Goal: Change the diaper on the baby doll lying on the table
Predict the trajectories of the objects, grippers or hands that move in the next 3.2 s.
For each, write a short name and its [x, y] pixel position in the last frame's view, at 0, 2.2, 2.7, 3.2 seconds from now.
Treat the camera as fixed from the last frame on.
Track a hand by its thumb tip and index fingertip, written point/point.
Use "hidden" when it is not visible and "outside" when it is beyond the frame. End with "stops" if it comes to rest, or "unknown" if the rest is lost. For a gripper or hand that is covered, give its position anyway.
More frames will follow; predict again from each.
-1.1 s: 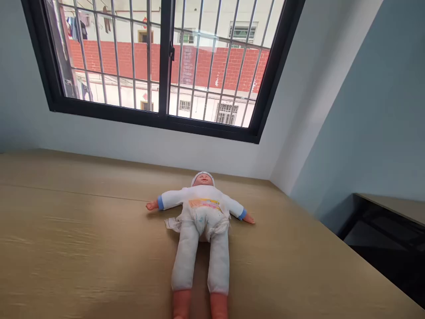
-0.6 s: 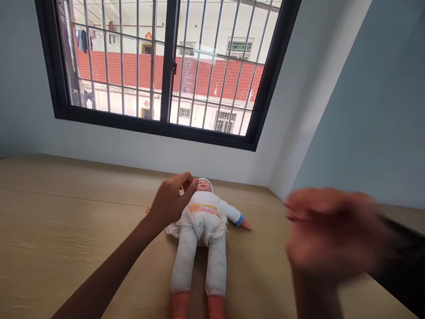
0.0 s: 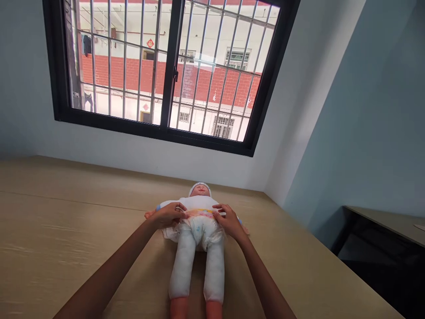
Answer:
left hand: [191, 217]/[186, 213] [195, 226]/[190, 224] [174, 216]/[169, 219] [172, 231]/[172, 224]
right hand: [215, 213]/[213, 210] [173, 231]/[171, 231] [188, 215]/[187, 215] [188, 214]/[183, 215]

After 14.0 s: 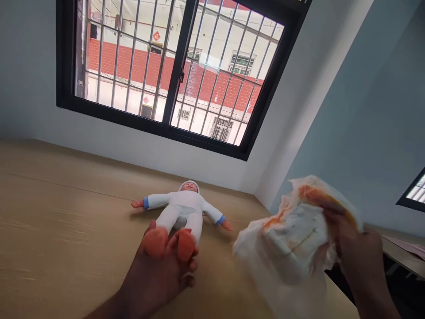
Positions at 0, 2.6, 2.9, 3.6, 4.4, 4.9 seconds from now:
baby doll in white outfit: [181, 214] hidden [183, 222] stops
white diaper with colorful waistband: [296, 241] [179, 255] [179, 255] [179, 269] [189, 224] [186, 216]
right hand: [322, 210]/[320, 213] [181, 272]/[180, 261] [184, 261]/[183, 257] [210, 271]/[194, 266] [199, 227]/[197, 226] [205, 211]/[208, 218]

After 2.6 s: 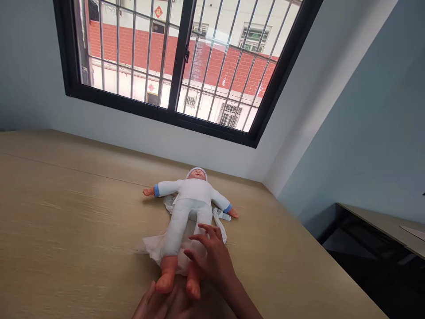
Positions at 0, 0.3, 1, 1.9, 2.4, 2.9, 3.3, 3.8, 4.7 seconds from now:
white diaper with colorful waistband: [188, 237] [188, 237] [188, 247] [197, 208] [194, 201] [194, 201] [193, 202] [195, 208] [193, 202]
right hand: [190, 250]/[189, 240] [193, 241]/[192, 237] [217, 251]/[202, 245] [207, 211]/[205, 210] [212, 196]/[216, 203] unknown

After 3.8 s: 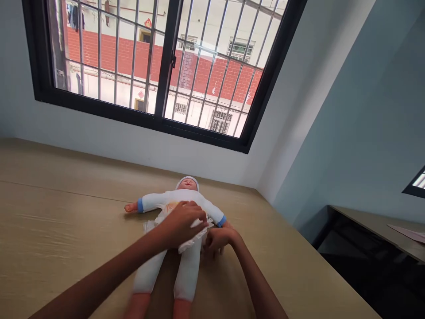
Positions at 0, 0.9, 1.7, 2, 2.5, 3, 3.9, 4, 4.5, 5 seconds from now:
white diaper with colorful waistband: [183, 227] [181, 220] [180, 224] [181, 222] [187, 219] [188, 222] [188, 222] [189, 222] [187, 222] [180, 221]
left hand: [205, 221]/[203, 226] [207, 244]/[205, 247] [174, 210]/[176, 214] [145, 236]/[150, 228] [162, 213]/[160, 213] [150, 216]/[155, 208] [160, 207]/[167, 193] [159, 207]/[167, 194] [161, 215]/[164, 214] [168, 206]/[163, 216]
right hand: [206, 259]/[208, 256] [210, 212]/[210, 217] [213, 193]/[207, 199] [193, 191]/[191, 199] [153, 221]/[155, 223] [155, 224]/[160, 218] [163, 209]/[163, 209] [167, 205]/[166, 206] [160, 214]/[156, 212] [174, 204]/[175, 206]

